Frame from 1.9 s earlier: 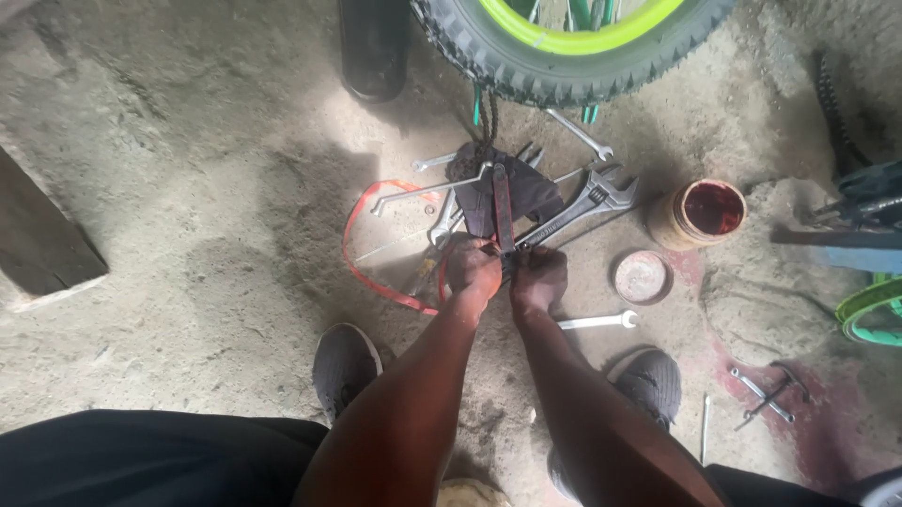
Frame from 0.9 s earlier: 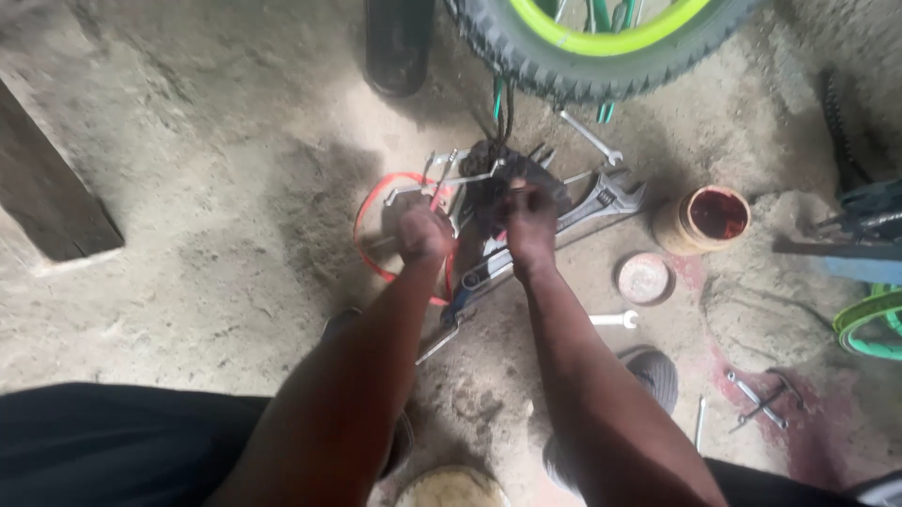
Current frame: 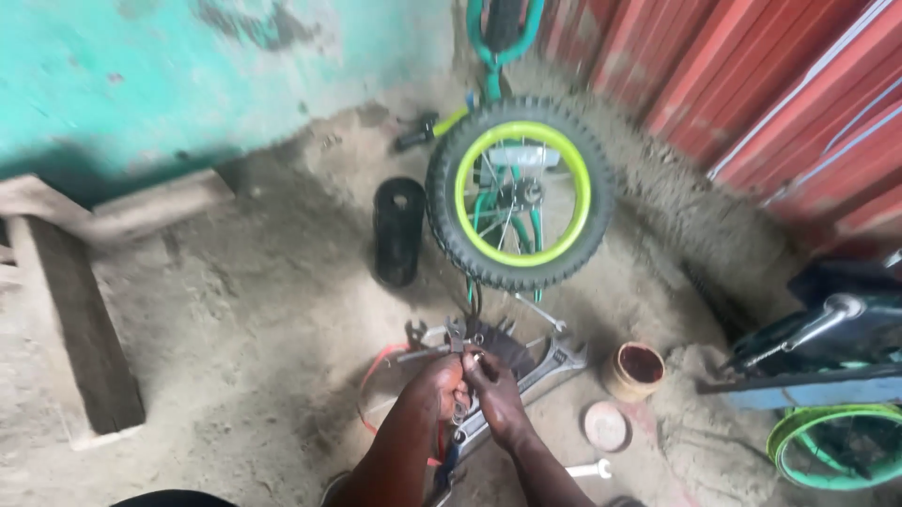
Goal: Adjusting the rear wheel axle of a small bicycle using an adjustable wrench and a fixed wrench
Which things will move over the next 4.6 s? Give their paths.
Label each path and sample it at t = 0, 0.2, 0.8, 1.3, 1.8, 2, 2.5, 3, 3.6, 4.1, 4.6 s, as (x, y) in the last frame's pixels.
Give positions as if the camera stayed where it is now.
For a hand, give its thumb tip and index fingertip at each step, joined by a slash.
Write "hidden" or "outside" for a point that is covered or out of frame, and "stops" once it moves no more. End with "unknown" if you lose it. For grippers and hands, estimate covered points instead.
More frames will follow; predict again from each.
small bicycle wheel with lime rim: (520, 193) (520, 193) (552, 240) (525, 232) stops
flat spanner with reddish handle: (458, 359) (480, 321) (525, 215) (493, 229) (499, 250) (498, 244) (496, 224) (509, 256) (509, 253) (509, 252) (513, 260)
silver open-end wrench: (471, 366) (490, 351) (537, 299) (574, 258) (588, 265) (599, 244) (584, 248) (585, 252) (555, 288) (556, 276) (538, 270)
left hand: (475, 353)/(479, 357) (492, 325)/(490, 335) (538, 236)/(521, 249) (497, 247)/(477, 241) (501, 262)/(488, 250) (497, 257)/(490, 237) (491, 228)/(492, 227) (512, 269)/(508, 255) (508, 264)/(497, 278) (506, 251)/(504, 271) (508, 255)/(505, 286)
right hand: (469, 361)/(461, 354) (486, 334)/(491, 356) (585, 235)/(573, 238) (559, 238)/(572, 264) (584, 261)/(582, 269) (579, 233)/(572, 238) (560, 233)/(557, 235) (558, 236)/(557, 233) (545, 300)/(548, 304) (560, 264)/(538, 276) (550, 262)/(524, 271)

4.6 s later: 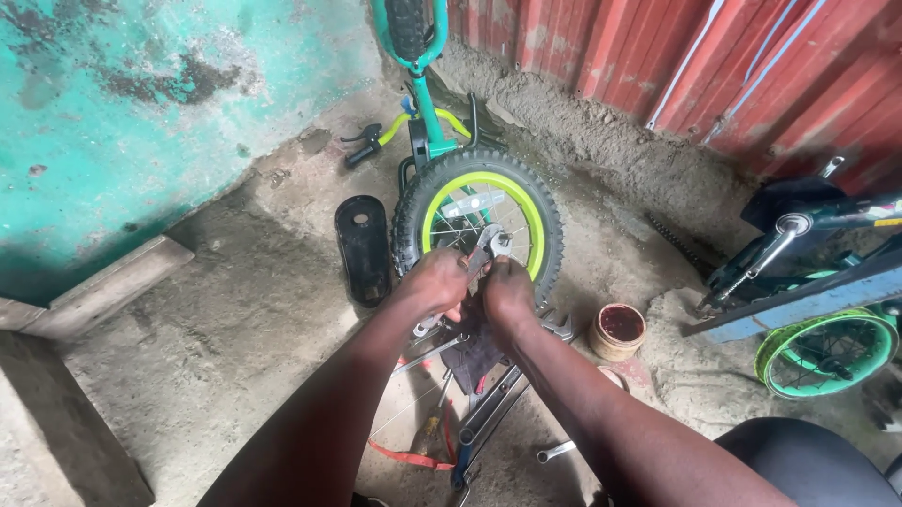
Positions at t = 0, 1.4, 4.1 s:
flat spanner with reddish handle: (474, 265) (471, 261) (463, 249)
silver open-end wrench: (502, 268) (517, 268) (478, 183)
left hand: (462, 264)/(467, 295) (474, 270)/(464, 273) (432, 223)/(441, 221)
right hand: (507, 260)/(485, 275) (519, 254)/(500, 281) (472, 192)/(458, 181)

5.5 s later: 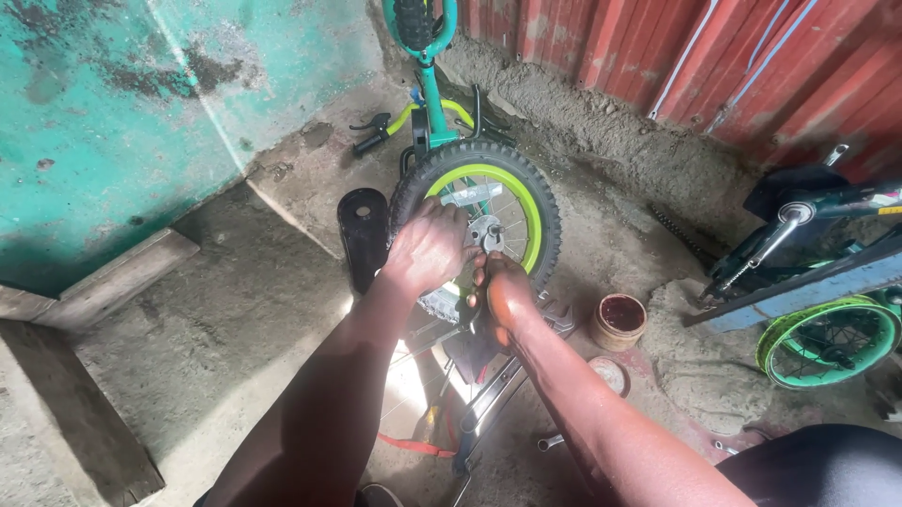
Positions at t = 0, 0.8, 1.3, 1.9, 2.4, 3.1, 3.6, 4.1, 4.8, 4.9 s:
small bicycle wheel with lime rim: (476, 231) (476, 231) (476, 231) (476, 231) (476, 231) (469, 248) (381, 172) (339, 237) (338, 229) (339, 228)
flat spanner with reddish handle: (459, 237) (461, 241) (455, 250) (488, 339) hidden hidden hidden hidden hidden hidden
silver open-end wrench: (495, 263) (549, 179) (535, 374) (524, 429) stops
left hand: (484, 254)/(454, 227) (474, 260)/(460, 228) (453, 273)/(440, 259) (493, 359)/(480, 343) (470, 392)/(464, 347) (382, 289)/(415, 287) (307, 207)/(312, 193) (341, 224)/(346, 215) (299, 190)/(349, 205) (291, 193)/(345, 204)
right hand: (497, 254)/(475, 263) (532, 188)/(534, 203) (520, 345)/(518, 354) (595, 314)/(576, 322) (491, 279)/(502, 273) (497, 215)/(500, 231) (497, 102)/(503, 140) (425, 211)/(438, 247) (406, 239)/(413, 217) (402, 228)/(414, 212)

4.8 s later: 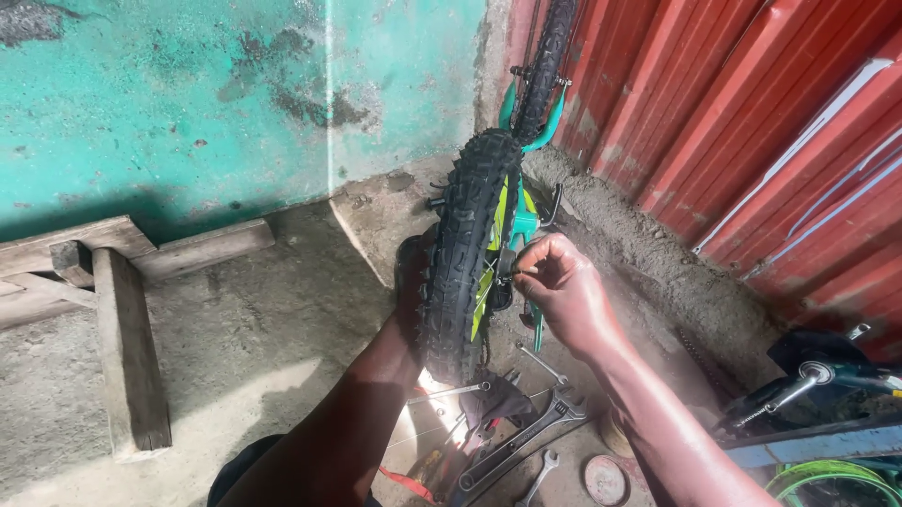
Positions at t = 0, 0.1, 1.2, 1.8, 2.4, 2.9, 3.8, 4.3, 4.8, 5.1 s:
small bicycle wheel with lime rim: (469, 258) (469, 257) (474, 257) (479, 263) (481, 265) (473, 258) (474, 262) (477, 255) (484, 258) (508, 258)
left hand: (446, 225)/(473, 245) (437, 225)/(468, 244) (462, 233)/(474, 250) (457, 243)/(460, 251) (469, 253)/(463, 251) (472, 257)/(460, 246) (460, 260)/(482, 261) (456, 241)/(469, 246) (465, 223)/(462, 231) (452, 226)/(455, 239)
right hand: (509, 280)/(519, 266) (510, 271)/(520, 263) (541, 240)/(524, 282) (521, 269)/(525, 282) (540, 253)/(523, 292) (519, 272)/(530, 277) (518, 264)/(514, 300) (518, 275)/(528, 293) (541, 261)/(529, 306) (547, 262)/(542, 294)

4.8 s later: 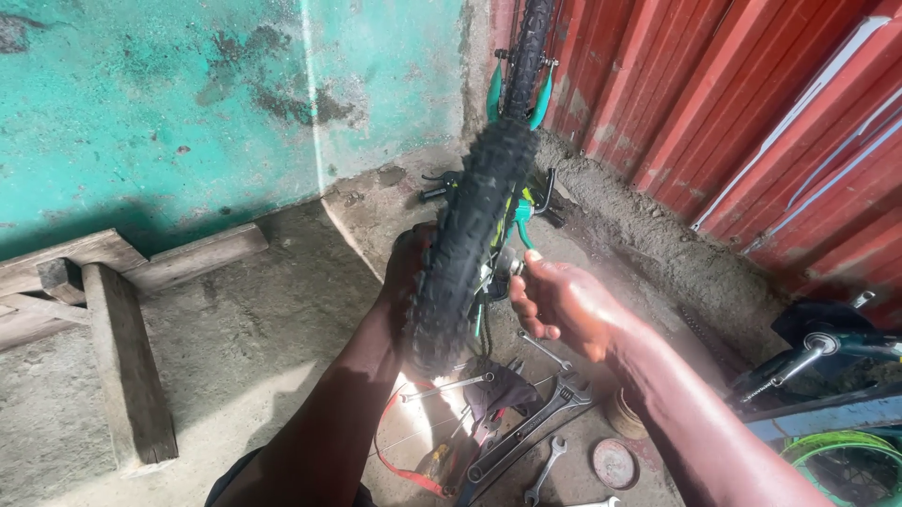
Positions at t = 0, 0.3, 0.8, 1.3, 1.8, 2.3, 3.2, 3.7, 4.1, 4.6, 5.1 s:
small bicycle wheel with lime rim: (469, 249) (491, 248) (485, 251) (475, 246) (467, 254) (476, 252) (461, 253) (480, 253) (484, 257) (480, 266) (489, 263)
left hand: (451, 213)/(449, 222) (436, 218)/(440, 231) (441, 221)/(446, 226) (451, 229)/(464, 239) (448, 219)/(459, 234) (449, 215)/(455, 235) (456, 241)/(468, 245) (451, 235)/(473, 247) (488, 257)/(462, 233) (440, 233)/(450, 241) (444, 216)/(448, 239)
right hand: (529, 248)/(518, 295) (534, 249)/(531, 283) (520, 256)/(517, 291) (524, 254)/(521, 291) (514, 273)/(538, 288) (537, 258)/(547, 301) (525, 277)/(528, 275) (556, 254)/(552, 264) (554, 246)/(534, 292) (538, 255)/(538, 292) (531, 265)/(529, 298)

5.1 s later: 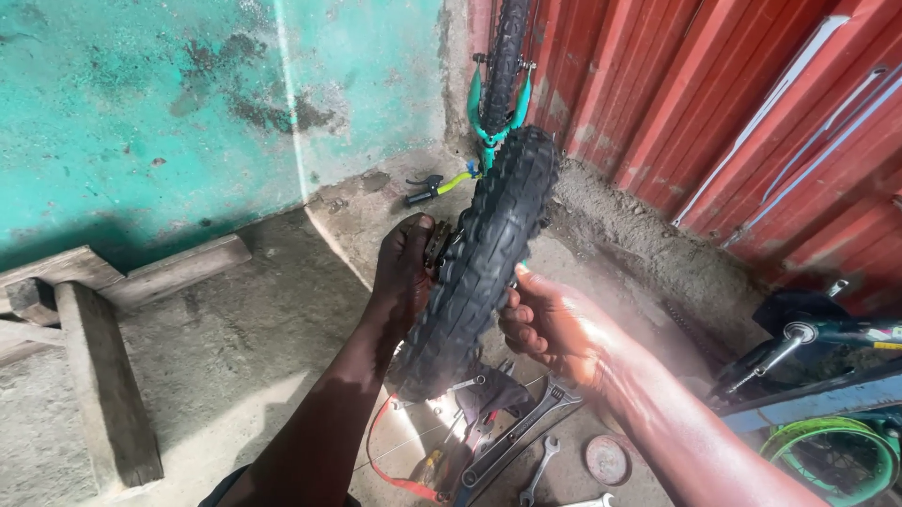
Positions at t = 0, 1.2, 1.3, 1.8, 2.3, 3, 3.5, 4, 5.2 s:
small bicycle wheel with lime rim: (476, 263) (467, 261) (465, 259) (468, 268) (446, 265) (489, 274) (461, 269) stops
left hand: (429, 216)/(434, 240) (432, 237)/(444, 256) (433, 237)/(443, 256) (446, 247)/(450, 252) (460, 262)/(465, 257) (425, 232)/(450, 256) (477, 265)/(476, 248) (425, 224)/(446, 242) (477, 262)/(466, 259)
right hand: (518, 264)/(517, 297) (521, 259)/(514, 296) (515, 263)/(514, 291) (518, 265)/(517, 301) (510, 284)/(516, 278) (538, 261)/(542, 307) (515, 292)/(532, 288) (504, 293)/(513, 297) (501, 289)/(518, 287)

